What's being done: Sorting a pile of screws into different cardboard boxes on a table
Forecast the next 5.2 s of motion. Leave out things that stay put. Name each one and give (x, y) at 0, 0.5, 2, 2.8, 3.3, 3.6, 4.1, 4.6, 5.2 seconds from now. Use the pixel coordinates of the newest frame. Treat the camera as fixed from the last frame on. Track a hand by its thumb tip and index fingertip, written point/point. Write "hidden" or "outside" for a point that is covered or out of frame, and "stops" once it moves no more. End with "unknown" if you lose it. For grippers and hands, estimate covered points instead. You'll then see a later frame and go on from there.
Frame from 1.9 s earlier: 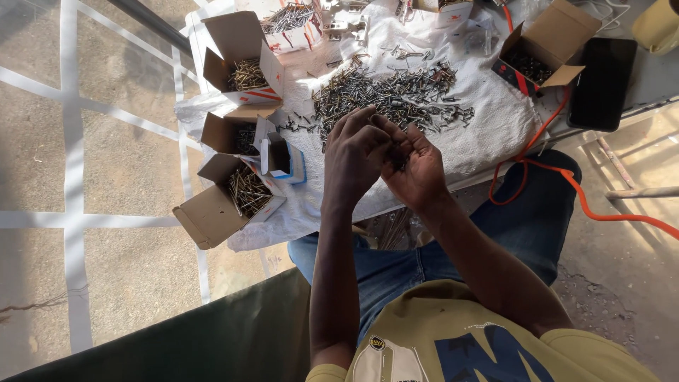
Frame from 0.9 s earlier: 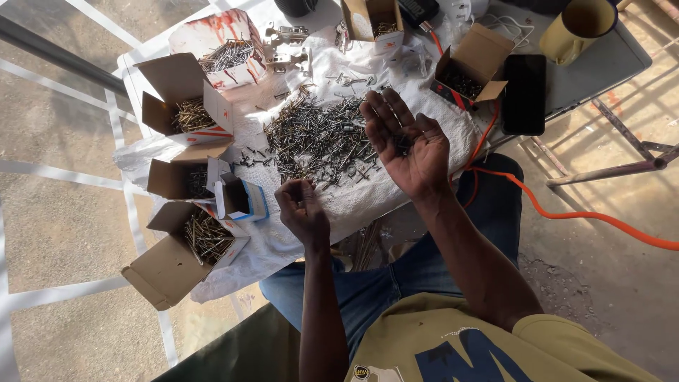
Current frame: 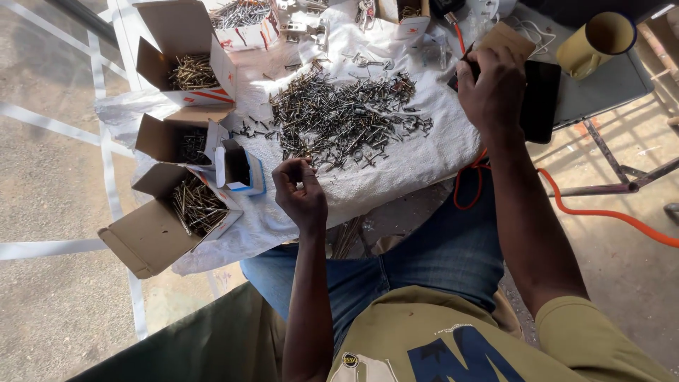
brass screw: (309, 164) (304, 161) (304, 162) (304, 162) (301, 160) (298, 168) (290, 167) (300, 167) (302, 166)
left hand: (302, 163)/(300, 163) (300, 162)/(298, 161) (301, 162)/(301, 161) (300, 163)/(300, 161) (296, 163)/(294, 160) (291, 165)/(281, 156) (287, 167)/(281, 162) (296, 167)/(291, 162) (298, 166)/(294, 161)
right hand: (460, 63)/(470, 61) (382, 130)/(382, 121) (401, 109)/(392, 109) (377, 141)/(379, 140) (347, 146)/(354, 149) (329, 171)/(326, 163) (396, 123)/(398, 121) (435, 130)/(434, 124) (412, 117)/(408, 114)

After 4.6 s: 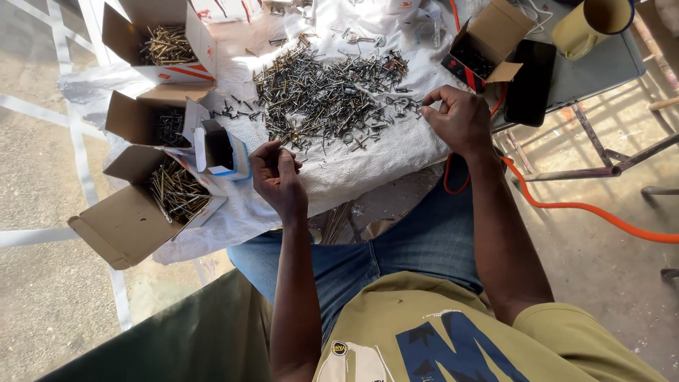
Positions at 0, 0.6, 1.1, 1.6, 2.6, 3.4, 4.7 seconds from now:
left hand: (283, 150)/(277, 144) (284, 149)/(280, 143) (285, 152)/(284, 145) (285, 153)/(284, 145) (286, 154)/(285, 146) (289, 150)/(288, 145) (292, 156)/(293, 147)
right hand: (427, 111)/(426, 105) (403, 98)/(400, 94) (438, 70)/(427, 76) (374, 91)/(378, 87) (362, 88)/(371, 89) (346, 115)/(344, 106) (396, 86)/(398, 84)

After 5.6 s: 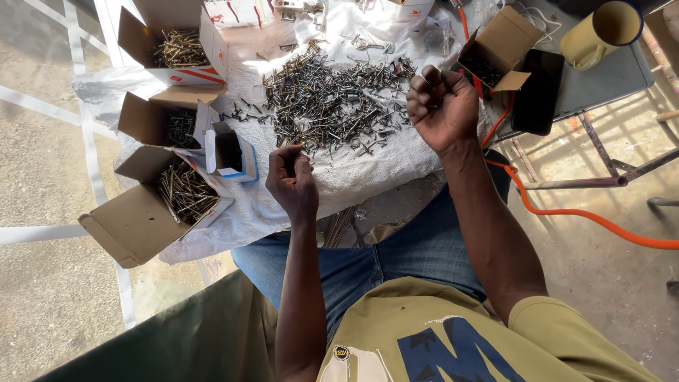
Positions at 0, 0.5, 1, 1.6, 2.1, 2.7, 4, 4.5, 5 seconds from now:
small bunch of black screws: (435, 104) (472, 83) hidden hidden hidden hidden hidden hidden hidden
right hand: (439, 75)/(426, 73) (505, 50)/(482, 32) (480, 34)/(485, 61) (396, 73)/(393, 56) (414, 81)/(414, 80) (382, 88)/(380, 73) (397, 56)/(400, 66) (400, 88)/(384, 83) (387, 89)/(386, 83)

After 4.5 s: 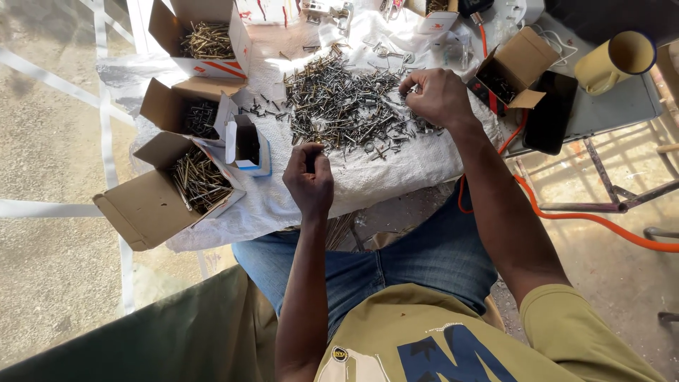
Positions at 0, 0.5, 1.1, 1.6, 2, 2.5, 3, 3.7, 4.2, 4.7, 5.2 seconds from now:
small bunch of black screws: hidden hidden (449, 81) (459, 88) (467, 93) (478, 100) (472, 147) (479, 128) (484, 130) stops
left hand: (319, 158)/(323, 149) (319, 158)/(323, 149) (319, 159)/(324, 149) (319, 158)/(324, 149) (318, 157)/(322, 149) (320, 148)/(318, 141) (401, 119)/(395, 99) (362, 99)/(366, 94) (350, 102)/(353, 97) (368, 99)/(368, 96) (356, 93)/(360, 87)
right hand: (416, 97)/(401, 90) (404, 96)/(403, 91) (451, 64)/(446, 67) (389, 91)/(385, 85) (385, 78)/(388, 78) (501, 47)/(484, 80) (475, 114)/(463, 90) (476, 116)/(480, 78) (494, 101)/(477, 88) (501, 95)/(479, 97) (505, 94)/(481, 98)

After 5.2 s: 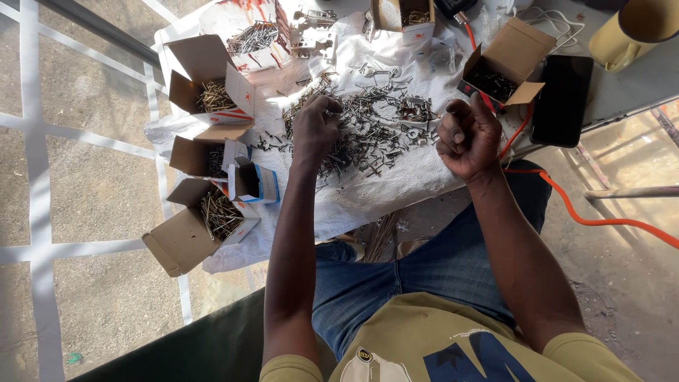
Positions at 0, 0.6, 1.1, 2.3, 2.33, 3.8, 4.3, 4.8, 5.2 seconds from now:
left hand: (339, 116)/(340, 111) (354, 116)/(355, 108) (341, 98)/(338, 96) (376, 109)/(372, 108) (371, 106)/(368, 106) (370, 101)/(366, 97) (334, 93)/(331, 97) (408, 110)/(409, 101) (404, 115)/(409, 107)

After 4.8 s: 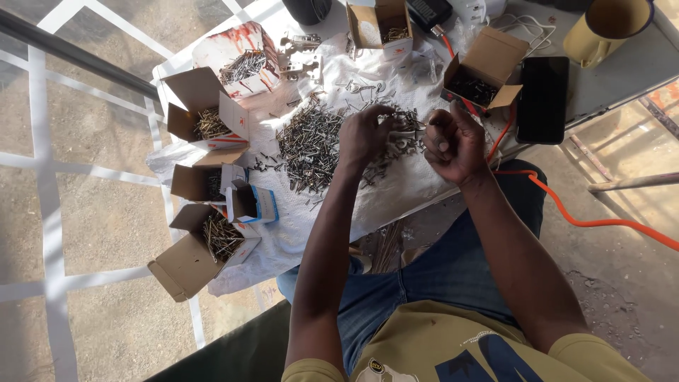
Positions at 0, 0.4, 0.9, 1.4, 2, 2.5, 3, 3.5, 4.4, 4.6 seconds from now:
left hand: (393, 121)/(394, 112) (390, 126)/(394, 118) (395, 127)/(398, 121) (386, 122)/(387, 115) (412, 130)/(412, 126) (372, 113)/(383, 118) (422, 134)/(416, 132) (374, 89)/(385, 101) (411, 113)/(408, 113) (416, 119)/(404, 116)
right hand: (456, 104)/(431, 118) (454, 102)/(428, 117) (453, 102)/(428, 116) (455, 101)/(429, 116) (487, 103)/(460, 134) (487, 101)/(455, 134) stops

